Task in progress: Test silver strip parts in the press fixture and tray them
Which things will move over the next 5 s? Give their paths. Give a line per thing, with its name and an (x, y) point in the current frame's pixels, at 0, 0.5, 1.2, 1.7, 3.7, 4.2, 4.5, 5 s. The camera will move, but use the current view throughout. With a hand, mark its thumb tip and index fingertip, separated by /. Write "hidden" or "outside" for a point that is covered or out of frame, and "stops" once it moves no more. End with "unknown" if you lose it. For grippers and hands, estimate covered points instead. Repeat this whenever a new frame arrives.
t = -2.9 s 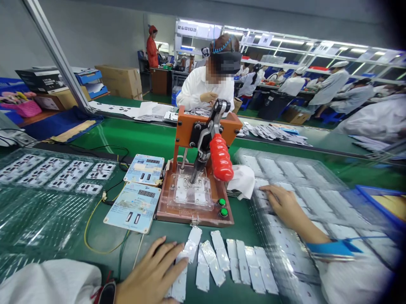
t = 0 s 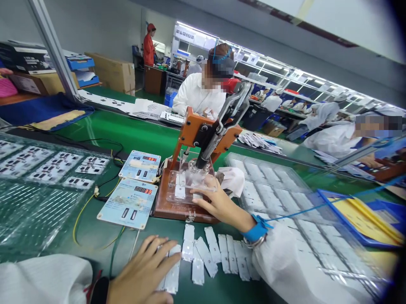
red press lever handle: (231, 85) (231, 85) (231, 85) (231, 85) (233, 71) (295, 58) (217, 159) (219, 150)
silver strip part: (198, 193) (230, 187) (272, 179) (253, 180) hidden hidden hidden hidden
silver strip part: (180, 188) (182, 191) (273, 179) (253, 180) hidden hidden hidden hidden
silver strip part: (173, 270) (173, 237) (200, 192) stops
silver strip part: (161, 277) (160, 236) (187, 191) (186, 191) (179, 188) stops
left hand: (165, 301)/(183, 261) (168, 257)/(178, 232) (203, 203)/(202, 185) (201, 197)/(202, 185) (182, 193)/(188, 178) (155, 194)/(158, 174) (140, 213)/(149, 173) (137, 204)/(143, 174)
right hand: (193, 200)/(189, 193) (177, 201)/(173, 185) (263, 182)/(266, 173) (248, 175)/(253, 177) (235, 53)/(229, 53) (296, 97)/(316, 28) (242, 171)/(223, 166) (262, 172)/(250, 168)

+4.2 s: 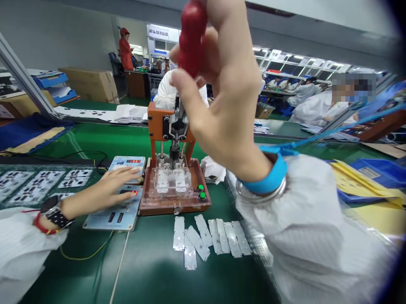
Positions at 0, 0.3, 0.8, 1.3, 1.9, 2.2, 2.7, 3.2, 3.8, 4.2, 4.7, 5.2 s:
red press lever handle: (192, 38) (175, 147) (175, 136) stops
silver strip part: (179, 233) (179, 233) (179, 233) (179, 233) (179, 233) (179, 232) (158, 235) stops
silver strip part: (190, 254) (190, 254) (190, 254) (190, 254) (190, 254) (190, 254) (176, 253) (172, 240) stops
silver strip part: (197, 242) (197, 242) (197, 242) (197, 242) (197, 242) (197, 242) (197, 242) (193, 238) (191, 240) (195, 250) (194, 241) (192, 241)
silver strip part: (204, 231) (204, 231) (204, 231) (204, 231) (204, 231) (204, 231) (204, 231) (204, 231) (203, 237) (205, 244) (204, 239) (201, 242)
left hand: (137, 194)/(142, 175) (129, 216)/(134, 176) (124, 208)/(128, 178) unknown
right hand: (190, 73)/(179, 8) (188, 153)/(164, 150) (241, 154)/(230, 152) (233, 169)/(229, 167) (231, 171)/(226, 169) stops

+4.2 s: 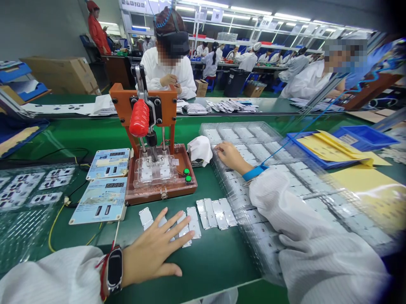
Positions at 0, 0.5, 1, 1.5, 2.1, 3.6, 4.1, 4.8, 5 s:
silver strip part: (165, 171) (165, 171) (165, 171) (165, 171) (165, 171) (165, 171) (164, 172) (178, 168) (227, 142)
silver strip part: (147, 173) (147, 173) (147, 173) (147, 173) (147, 173) (147, 173) (147, 173) (175, 170) (226, 142)
silver strip part: (147, 220) (147, 220) (147, 220) (147, 220) (150, 234) hidden (124, 228) (134, 180) (149, 176)
silver strip part: (162, 223) (162, 223) (162, 223) (162, 223) (167, 235) (166, 232) (151, 219) (156, 175) (168, 172)
left hand: (183, 276)/(196, 235) (205, 266)/(207, 229) (204, 271)/(206, 230) (205, 275)/(206, 233) (168, 246)/(170, 212) (174, 255)/(171, 222) (159, 240)/(155, 208) (158, 184)/(160, 165) (170, 178)/(172, 161)
right hand: (219, 151)/(213, 151) (219, 152)/(214, 151) (219, 152)/(214, 151) (219, 151)/(214, 151) (220, 141)/(215, 138) (169, 164)/(164, 165) (154, 180)/(149, 171) (170, 180)/(171, 168) (218, 148)/(220, 135)

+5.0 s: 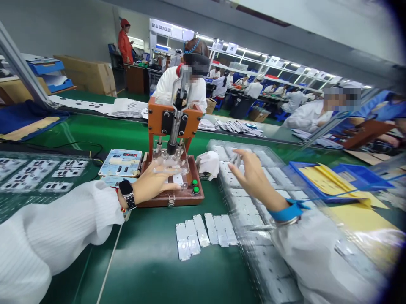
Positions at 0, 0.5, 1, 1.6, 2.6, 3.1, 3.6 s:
red press lever handle: (180, 72) (180, 72) (180, 72) (180, 72) (180, 72) (181, 105) (181, 146)
silver strip part: (237, 160) (244, 170) (248, 175) hidden hidden hidden hidden
silver strip part: (237, 160) (244, 170) (249, 175) hidden hidden hidden hidden
left hand: (180, 185)/(182, 170) (180, 184)/(180, 171) (179, 184)/(180, 170) (169, 184)/(171, 164) (161, 178)/(166, 167) (155, 177)/(160, 166) (123, 201)/(130, 166)

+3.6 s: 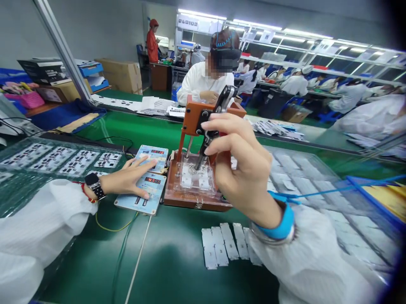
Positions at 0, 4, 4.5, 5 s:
red press lever handle: (225, 150) (238, 153) (231, 150) (222, 145)
silver strip part: hidden hidden outside (132, 225)

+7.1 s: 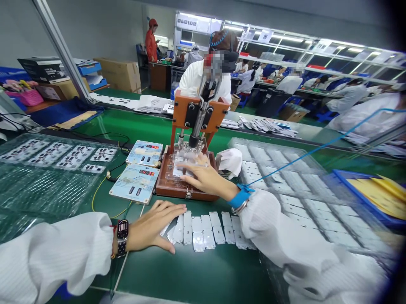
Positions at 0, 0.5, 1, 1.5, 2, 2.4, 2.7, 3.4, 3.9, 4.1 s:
silver strip part: (178, 169) (185, 173) (243, 168) (292, 163) (274, 166) hidden hidden hidden hidden hidden
silver strip part: (193, 173) (189, 174) (245, 168) (292, 164) (274, 166) hidden hidden hidden hidden hidden
silver strip part: (172, 233) (173, 232) (174, 233) (175, 234) (173, 234) (175, 197) (181, 169) (195, 170) stops
left hand: (176, 258)/(188, 210) (177, 251)/(192, 220) (176, 249)/(193, 223) (177, 252)/(192, 224) (173, 256)/(186, 223) (177, 219)/(183, 188) (191, 180)/(186, 159) (199, 176)/(201, 162) (198, 179)/(199, 156) (184, 176)/(188, 156)

